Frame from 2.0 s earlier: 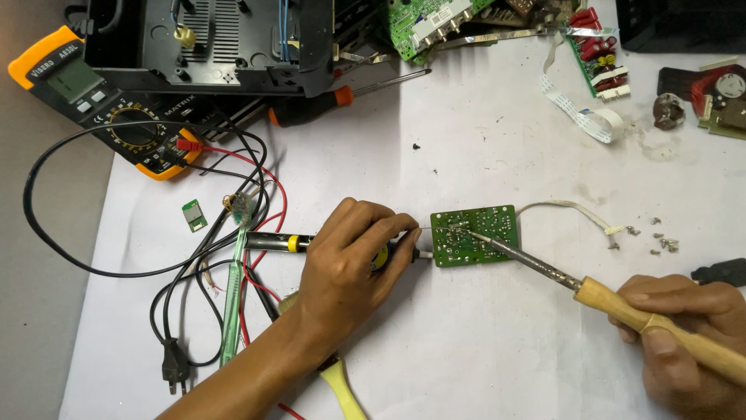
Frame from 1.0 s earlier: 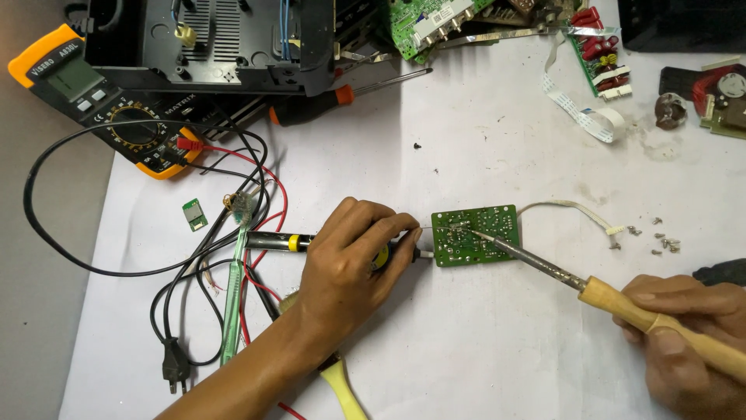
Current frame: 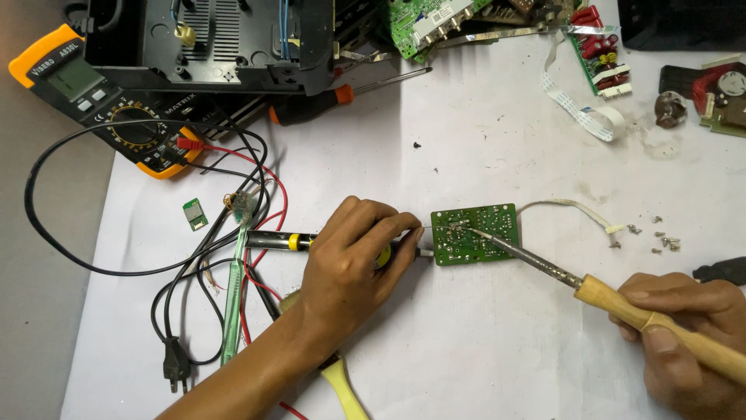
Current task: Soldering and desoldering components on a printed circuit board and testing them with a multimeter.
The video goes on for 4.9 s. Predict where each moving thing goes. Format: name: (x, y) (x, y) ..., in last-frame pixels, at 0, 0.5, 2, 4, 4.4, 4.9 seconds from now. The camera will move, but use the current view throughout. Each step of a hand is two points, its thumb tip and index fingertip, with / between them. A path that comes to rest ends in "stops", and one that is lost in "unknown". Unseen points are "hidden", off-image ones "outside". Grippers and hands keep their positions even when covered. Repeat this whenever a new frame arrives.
soldering iron with wooden handle: (606, 299) (606, 298) hidden outside (705, 254) (618, 286)
blue and yellow solder wire spool: (380, 254) (382, 254) (376, 254) (373, 259) (374, 259) (372, 269)
left hand: (418, 228)/(413, 223) (420, 226)/(416, 223) (416, 227)/(412, 223) (412, 230)/(408, 227) (415, 231)/(408, 228) (409, 238)/(404, 235)

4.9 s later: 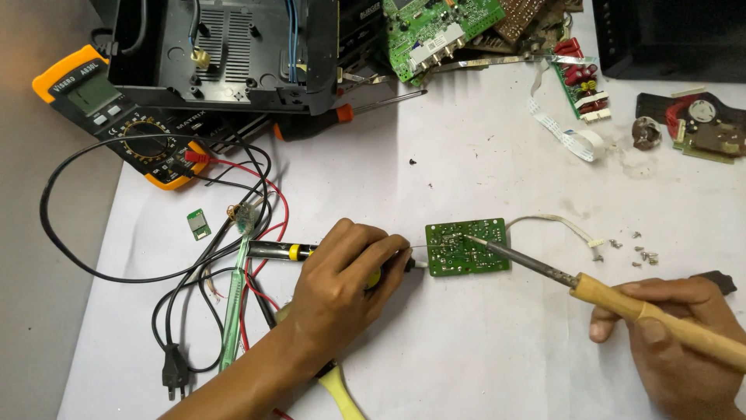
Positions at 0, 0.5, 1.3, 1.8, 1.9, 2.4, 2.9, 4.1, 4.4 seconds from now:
soldering iron with wooden handle: (603, 296) (593, 306) (585, 318) stops
right hand: (642, 321)/(634, 290) (628, 316)/(624, 301) (620, 343)/(598, 314) (629, 341)/(613, 314) (631, 341)/(617, 315) (625, 338)/(609, 314) stops

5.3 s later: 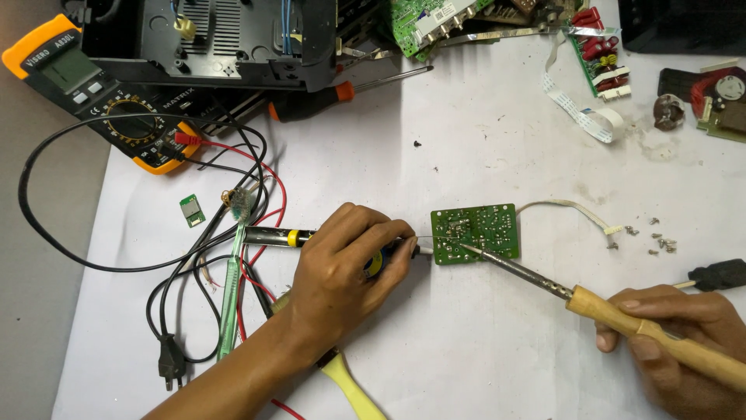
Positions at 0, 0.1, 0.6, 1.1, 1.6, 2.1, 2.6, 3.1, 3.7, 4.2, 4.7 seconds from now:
soldering iron with wooden handle: (598, 309) (598, 309) (606, 303) (600, 304) (598, 305) (599, 305) (597, 305) (599, 305) (633, 284) (655, 249) (653, 249)
right hand: (641, 330)/(629, 303) (640, 329)/(628, 303) (649, 323)/(645, 299) (645, 323)/(639, 298) (642, 326)/(631, 300) (642, 326)/(638, 301) (642, 328)/(640, 299) (642, 325)/(641, 300) (690, 293)/(672, 283) (712, 262)/(692, 253) (714, 264)/(689, 249)

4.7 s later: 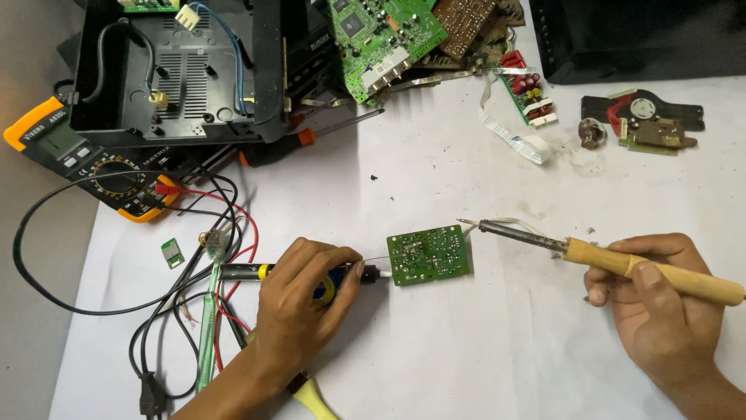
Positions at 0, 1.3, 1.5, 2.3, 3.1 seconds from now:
soldering iron with wooden handle: (592, 255) (589, 253) (589, 256) (585, 258) (574, 255)
right hand: (641, 265)/(623, 253) (640, 265)/(621, 252) (643, 267)/(625, 251) (644, 276)/(621, 257) (633, 283)/(612, 255)

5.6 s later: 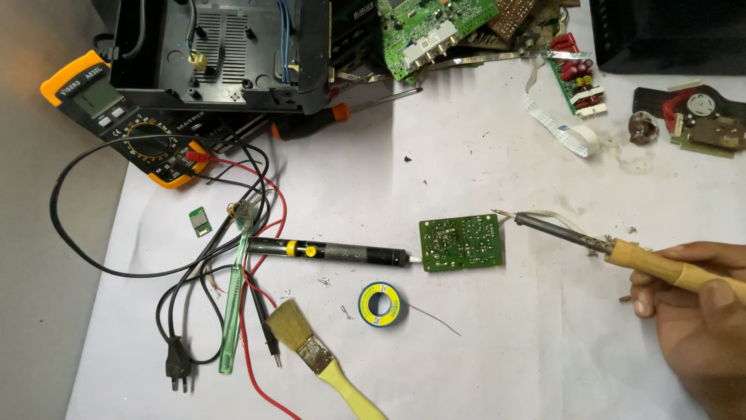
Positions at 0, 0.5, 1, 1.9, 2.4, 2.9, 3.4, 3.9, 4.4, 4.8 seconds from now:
soldering iron with wooden handle: (632, 257) (638, 279) outside hidden hidden hidden hidden hidden hidden hidden
black and yellow desoldering pump: (332, 252) (332, 252) (332, 252) (332, 252) (332, 252) (314, 257) (296, 195) (324, 194) stops
black multimeter probe: (266, 324) (266, 324) (266, 324) (266, 324) (266, 324) (266, 324) (266, 324) (261, 328) (264, 327) (255, 310)
translucent green toothbrush: (235, 286) (235, 286) (235, 286) (235, 286) (235, 286) (235, 286) (235, 286) (235, 286) (235, 286) (216, 301)
right hand: (711, 281)/(673, 257) (677, 296)/(664, 280) outside unknown

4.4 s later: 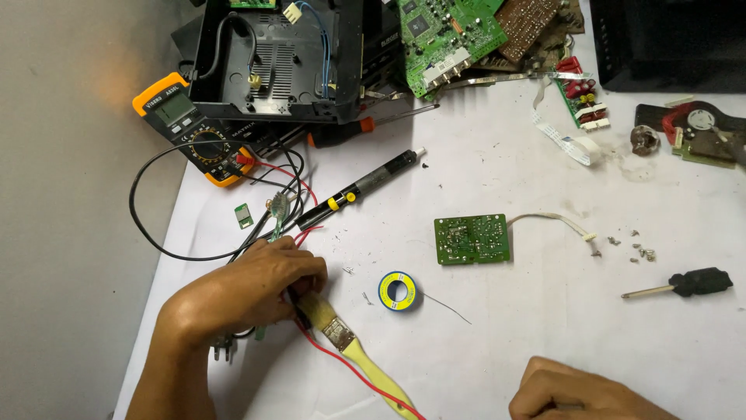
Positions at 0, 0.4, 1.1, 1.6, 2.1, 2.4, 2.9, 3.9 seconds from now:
paintbrush with yellow handle: (347, 342) (347, 342) (360, 350) (357, 367) (353, 175) (355, 166) (344, 172) (344, 172)
black multimeter probe: (297, 308) (291, 291) (369, 333) (366, 365) (344, 182) (360, 161) (412, 232) (408, 227)
red multimeter probe: hidden hidden (483, 369) (478, 361) (474, 355) (474, 350) (545, 282) (523, 246)
translucent green toothbrush: (274, 233) (260, 280) (267, 259) stops
left hand: (283, 310)/(305, 301) (277, 296)/(327, 275) (365, 329)/(354, 324) (345, 371)/(353, 362) (345, 195)/(338, 177) (361, 177)/(354, 152) (407, 242)/(397, 229) (399, 229)/(410, 223)
right hand: outside outside (506, 397)/(479, 398) (478, 394)/(471, 386) (474, 392)/(469, 389) (478, 384)/(470, 382) (565, 307)/(554, 296) (546, 265)/(533, 255)

